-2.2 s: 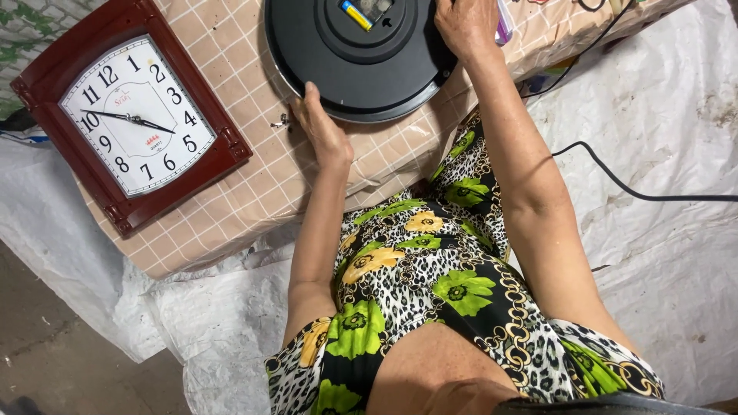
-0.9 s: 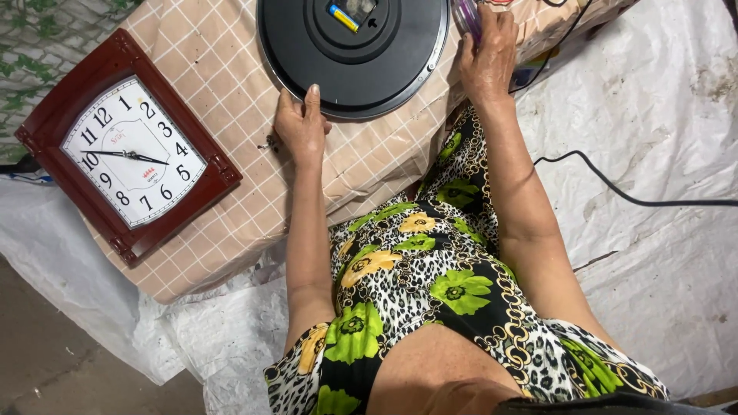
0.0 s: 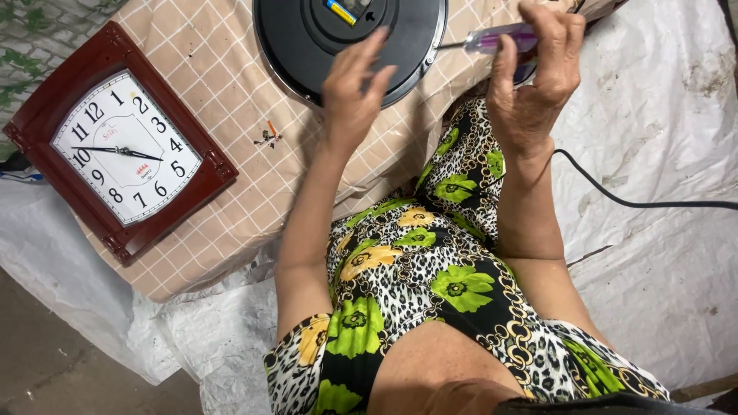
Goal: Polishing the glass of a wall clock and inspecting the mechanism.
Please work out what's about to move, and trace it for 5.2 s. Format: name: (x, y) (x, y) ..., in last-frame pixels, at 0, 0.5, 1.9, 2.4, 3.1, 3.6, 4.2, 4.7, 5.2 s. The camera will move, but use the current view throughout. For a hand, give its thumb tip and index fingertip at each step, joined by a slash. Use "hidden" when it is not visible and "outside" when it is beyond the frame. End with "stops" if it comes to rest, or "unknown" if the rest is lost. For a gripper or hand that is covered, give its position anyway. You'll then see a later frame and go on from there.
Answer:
purple-handled screwdriver: (496, 40) (483, 33) (454, 29) (442, 34) (446, 27) stops
left hand: (377, 62)/(367, 27) (455, 51)/(471, 30) (450, 46)/(454, 20) (463, 39)/(450, 15) (457, 41)/(459, 16) (459, 41)/(463, 19) (461, 44)/(461, 25) (459, 41)/(456, 12) (460, 44)/(457, 22)
right hand: (510, 27)/outside (483, 21)/outside (466, 8)/outside (453, 6)/(453, 4) (455, 19)/(457, 10) (449, 23)/(459, 11) (445, 32)/(448, 16) (444, 19)/(461, 14) (446, 25)/(450, 13)

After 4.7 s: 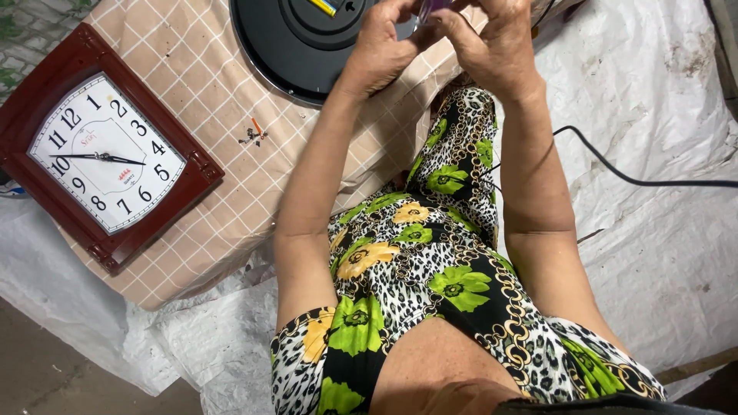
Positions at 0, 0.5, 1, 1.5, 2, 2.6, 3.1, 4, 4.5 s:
purple-handled screwdriver: (430, 10) (433, 9) (433, 11) (438, 11) (436, 12) (439, 15) (447, 17) (446, 24) (427, 15)
left hand: (444, 30)/outside (445, 33)/(441, 10) (442, 32)/(443, 14) (450, 33)/(442, 19) (451, 36)/(440, 13) (443, 40)/(437, 12) (442, 43)/(449, 14) (438, 47)/(435, 16) (440, 43)/(438, 10)
right hand: (428, 7)/(444, 2) (430, 13)/(434, 1) (435, 16)/outside (425, 25)/(425, 9) (422, 23)/(429, 10) (437, 22)/(437, 4) (444, 30)/(444, 7) (424, 30)/(430, 2) (415, 31)/(419, 5)

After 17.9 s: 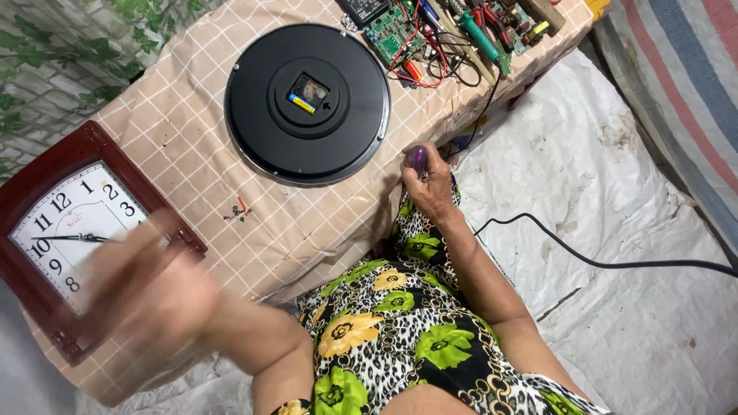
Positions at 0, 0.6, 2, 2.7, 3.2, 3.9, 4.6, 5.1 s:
purple-handled screwdriver: (417, 159) (420, 150) (415, 153) (403, 152) (407, 140) (428, 37) (411, 5) outside
right hand: (404, 163)/(403, 152) (407, 158)/(408, 143) (402, 160)/(404, 147) (389, 158)/(389, 143) (392, 145)/(393, 131) (403, 41)/(416, 18) (392, 8)/outside (371, 0)/outside

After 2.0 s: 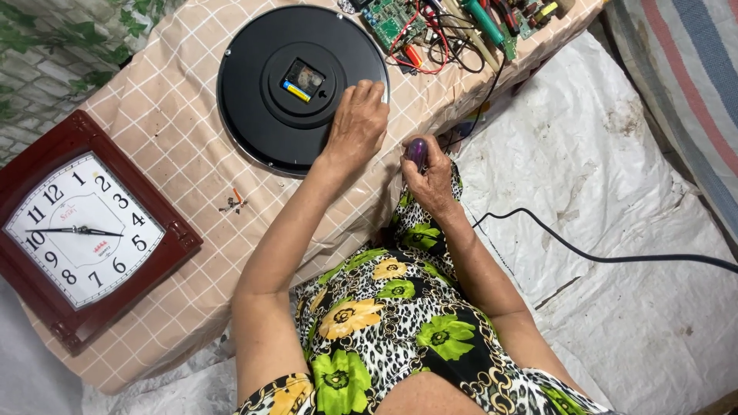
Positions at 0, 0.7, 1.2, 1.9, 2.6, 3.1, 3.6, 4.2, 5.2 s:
purple-handled screwdriver: (416, 151) (403, 151) (408, 139) (430, 34) outside outside outside outside outside
left hand: (382, 120)/(377, 118) (240, 189)/(234, 184) (238, 159)/(222, 138) (234, 144)/(223, 121) (218, 138)/(213, 110) (238, 88)/(218, 70) (258, 87)/(231, 70) (352, 19)/outside (357, 2)/outside
right hand: (403, 158)/(404, 145) (389, 157)/(389, 142) (392, 144)/(393, 129) (403, 38)/(417, 13) (392, 0)/outside outside outside outside outside

